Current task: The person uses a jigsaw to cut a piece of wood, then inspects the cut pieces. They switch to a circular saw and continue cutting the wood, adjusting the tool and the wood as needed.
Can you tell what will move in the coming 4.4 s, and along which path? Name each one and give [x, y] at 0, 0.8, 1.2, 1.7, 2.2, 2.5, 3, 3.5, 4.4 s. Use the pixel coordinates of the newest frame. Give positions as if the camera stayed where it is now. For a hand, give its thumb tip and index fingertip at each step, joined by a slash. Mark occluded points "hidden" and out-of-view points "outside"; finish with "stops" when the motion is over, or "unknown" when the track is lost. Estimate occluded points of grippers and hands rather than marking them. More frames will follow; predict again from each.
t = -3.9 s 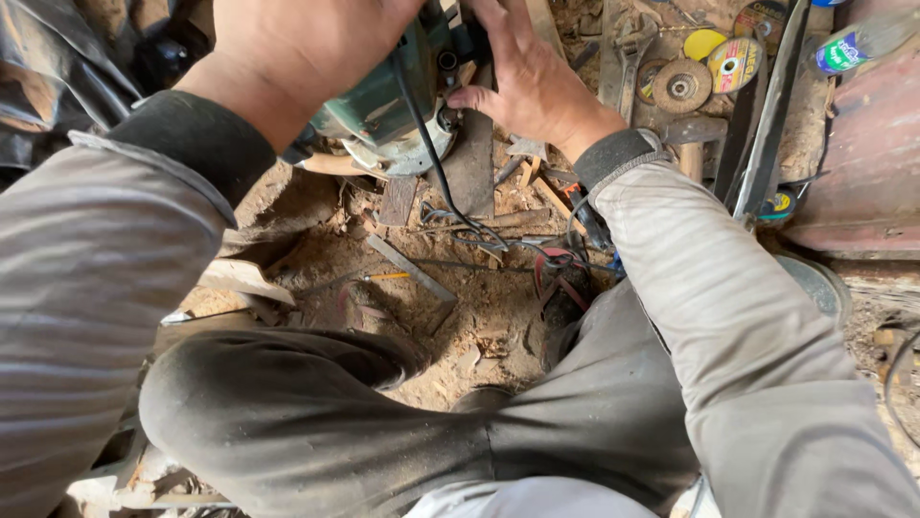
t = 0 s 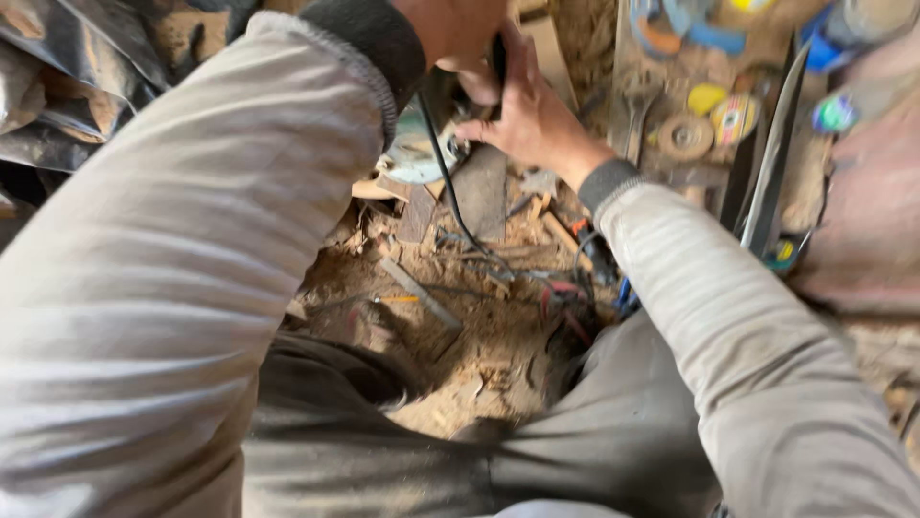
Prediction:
green electric router with black handles: [424, 94] [409, 86] [411, 98] [413, 105] [416, 116] [418, 123] [415, 114] [417, 107] [431, 137]
right hand: [457, 136]/[493, 26] [482, 35]/[479, 19] [469, 46]/[477, 35] [481, 45]/[488, 44] [490, 54]/[486, 48] [493, 64]/[489, 57] [499, 40]/[502, 48] [498, 29]/[498, 40] [511, 69]/[511, 79]

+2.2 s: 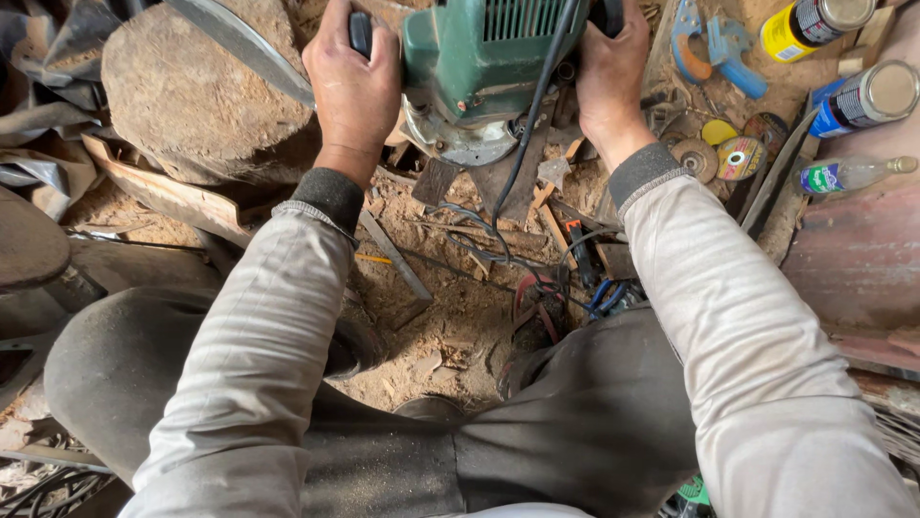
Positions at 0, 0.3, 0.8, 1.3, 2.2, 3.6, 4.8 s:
green electric router with black handles: [474, 60] [476, 69] [469, 59] [469, 51] [484, 90] [464, 69] [477, 62]
left hand: [379, 25]/[368, 29] [380, 37]/[370, 40] [381, 3]/[367, 32] outside/[365, 37] [389, 51]/[379, 62] [378, 12]/[358, 47] [386, 15]/[371, 39]
right hand: [572, 17]/[571, 8] [574, 29]/[572, 19] [580, 4]/[581, 15] outside/[575, 4] [588, 40]/[585, 52] [584, 6]/[583, 27] unknown

